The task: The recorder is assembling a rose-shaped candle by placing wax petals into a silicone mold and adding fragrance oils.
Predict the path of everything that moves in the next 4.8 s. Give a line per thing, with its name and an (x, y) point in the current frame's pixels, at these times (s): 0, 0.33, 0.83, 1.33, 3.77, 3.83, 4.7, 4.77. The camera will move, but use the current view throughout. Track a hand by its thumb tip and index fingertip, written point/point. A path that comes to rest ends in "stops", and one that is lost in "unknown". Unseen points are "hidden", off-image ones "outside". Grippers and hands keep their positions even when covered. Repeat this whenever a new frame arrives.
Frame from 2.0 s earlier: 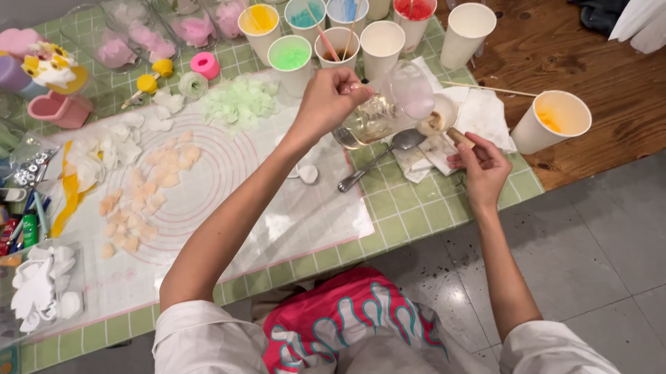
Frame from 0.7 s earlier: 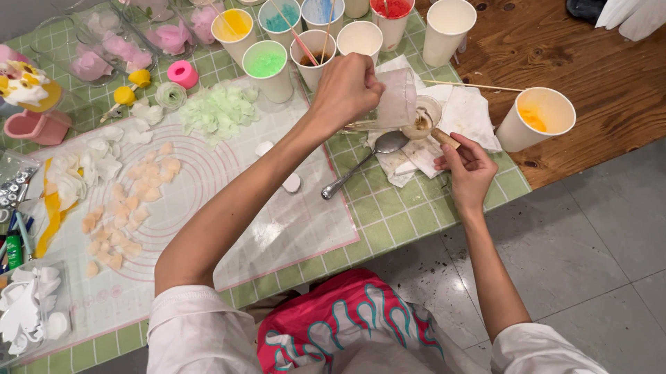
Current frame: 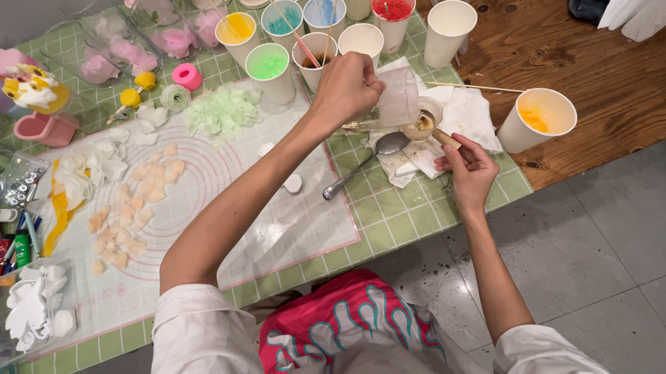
clear plastic pitcher: (385, 102) (385, 101) (385, 98) (388, 87) outside outside hidden hidden
left hand: (376, 84)/(365, 85) (373, 82)/(361, 85) (373, 79)/(359, 87) (370, 67)/(359, 76) outside outside unknown
right hand: (448, 146)/(452, 134) (450, 145)/(454, 133) (452, 144)/(456, 132) (454, 143)/(458, 131) (494, 150)/(473, 148) (495, 151)/(473, 149) (495, 137)/(479, 138) (496, 132)/(478, 135)

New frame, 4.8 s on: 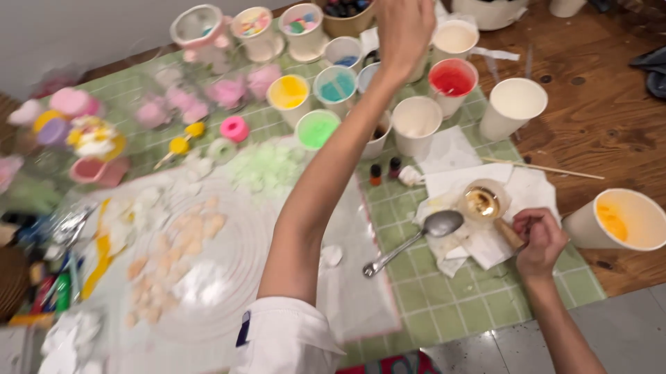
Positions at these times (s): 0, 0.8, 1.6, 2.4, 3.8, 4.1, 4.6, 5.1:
small white petal cutter: (331, 255) (331, 255) (325, 231) (331, 213) (328, 222) (324, 224) (314, 233) (193, 342)
small white petal cutter: hidden (218, 338) (218, 338) (259, 272) (283, 287) (284, 310) outside outside
white heart-shaped outline cutter: hidden hidden (252, 310) outside stops
left hand: (425, 10)/(416, 8) (285, 279)/(279, 264) (288, 264)/(272, 241) (297, 232)/(283, 211) (316, 258)/(306, 240) (308, 280)/(305, 257) (159, 340)/(135, 321) (113, 330)/(97, 311)
right hand: (541, 222)/(520, 217) (421, 248)/(418, 248) (317, 260)/(309, 234) (325, 234)/(325, 208) (316, 243)/(323, 222) (313, 242)/(318, 222) (305, 251)/(311, 235) (189, 369)/(180, 344)

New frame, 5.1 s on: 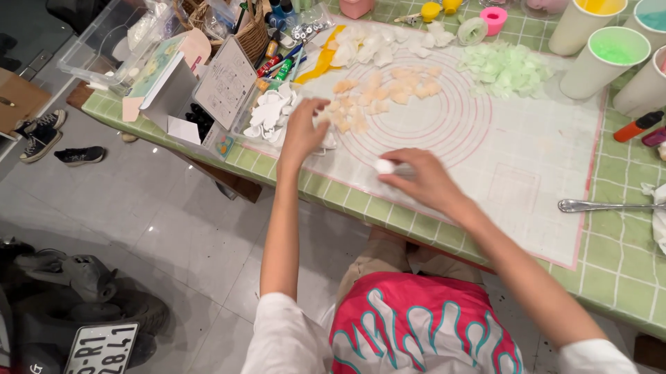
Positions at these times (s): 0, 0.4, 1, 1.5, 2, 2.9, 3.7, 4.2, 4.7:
small white petal cutter: (385, 166) (354, 172) stops
left hand: (327, 124)/(328, 102) (337, 95)/(340, 85) (371, 109)/(376, 101) (370, 112)/(379, 106) (363, 125)/(372, 125) (364, 146)/(371, 143) (367, 137)/(357, 127) (373, 142)/(375, 143) (372, 154)/(370, 148)
right hand: (382, 179)/(384, 158) (358, 185)/(356, 163) (417, 132)/(411, 131) (439, 123)/(428, 125) (444, 121)/(430, 124) (441, 122)/(429, 126) (436, 125)/(425, 126) (420, 131)/(413, 130) (417, 131)/(410, 131)

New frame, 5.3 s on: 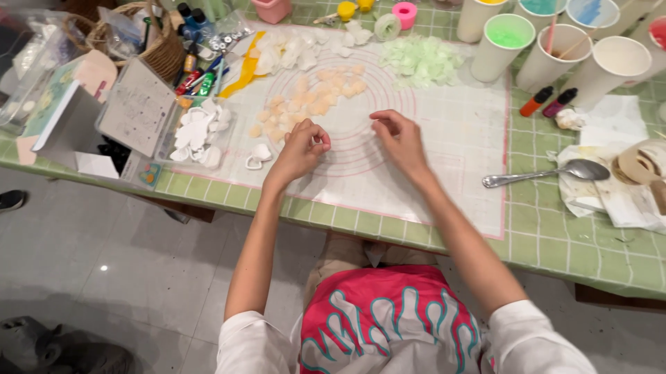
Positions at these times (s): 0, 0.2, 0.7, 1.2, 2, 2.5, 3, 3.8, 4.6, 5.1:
left hand: (327, 149)/(326, 147) (369, 145)/(367, 145) (568, 147)/(564, 141) (529, 134)/(528, 132) (487, 112)/(496, 96) (485, 111)/(500, 102) (474, 122)/(478, 119) (441, 107)/(432, 101) (443, 106)/(430, 101) (517, 124)/(512, 125)
right hand: (379, 123)/(375, 117) (448, 110)/(443, 102) (580, 140)/(577, 133) (566, 150)/(564, 144) (618, 157)/(613, 150) (621, 159)/(616, 151) (620, 159)/(613, 152) (613, 155)/(605, 149) stops

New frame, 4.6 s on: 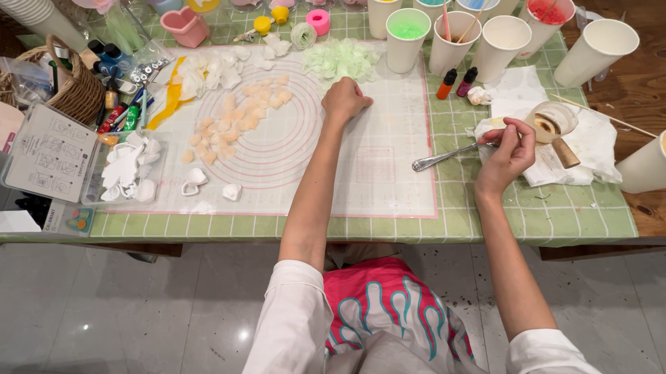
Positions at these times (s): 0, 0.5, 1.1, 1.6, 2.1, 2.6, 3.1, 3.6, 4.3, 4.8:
left hand: (370, 103)/(357, 101) (437, 108)/(433, 110) (399, 94)/(403, 94) (382, 108)/(386, 111) (383, 103)/(388, 107) (380, 106)/(388, 110) (381, 108)/(388, 112) (376, 115)/(389, 109) (375, 118)/(389, 113) (376, 114)/(387, 108)

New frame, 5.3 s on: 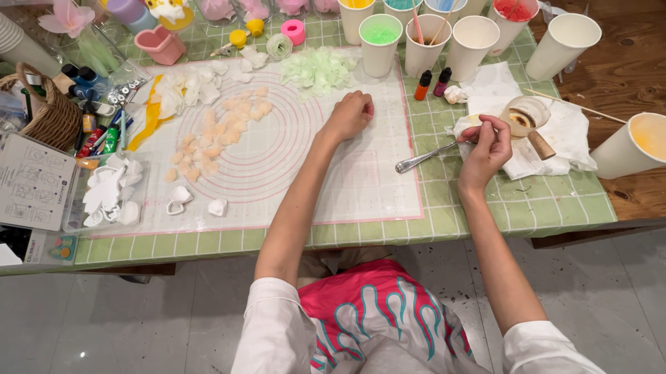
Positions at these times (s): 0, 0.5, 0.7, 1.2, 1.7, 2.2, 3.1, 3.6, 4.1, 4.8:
thin translucent wax scrap: hidden (391, 103) (408, 112) (440, 116) (444, 108) (455, 108) (450, 117) (447, 109) (451, 97) hidden
left hand: (366, 117)/(366, 115) (391, 97)/(388, 93) (407, 101)/(407, 98) (379, 128)/(382, 118) (377, 131)/(382, 120) (387, 119)/(378, 114) (447, 118)/(434, 124) (441, 114)/(433, 119) (446, 98)/(449, 96) (450, 9)/outside
right hand: (489, 122)/(482, 118) (425, 122)/(431, 95) (418, 120)/(419, 103) (441, 114)/(438, 109) (452, 110)/(441, 112) (461, 111)/(450, 111) (454, 112)/(455, 108) (455, 109)/(457, 105) (455, 103)/(456, 93) outside

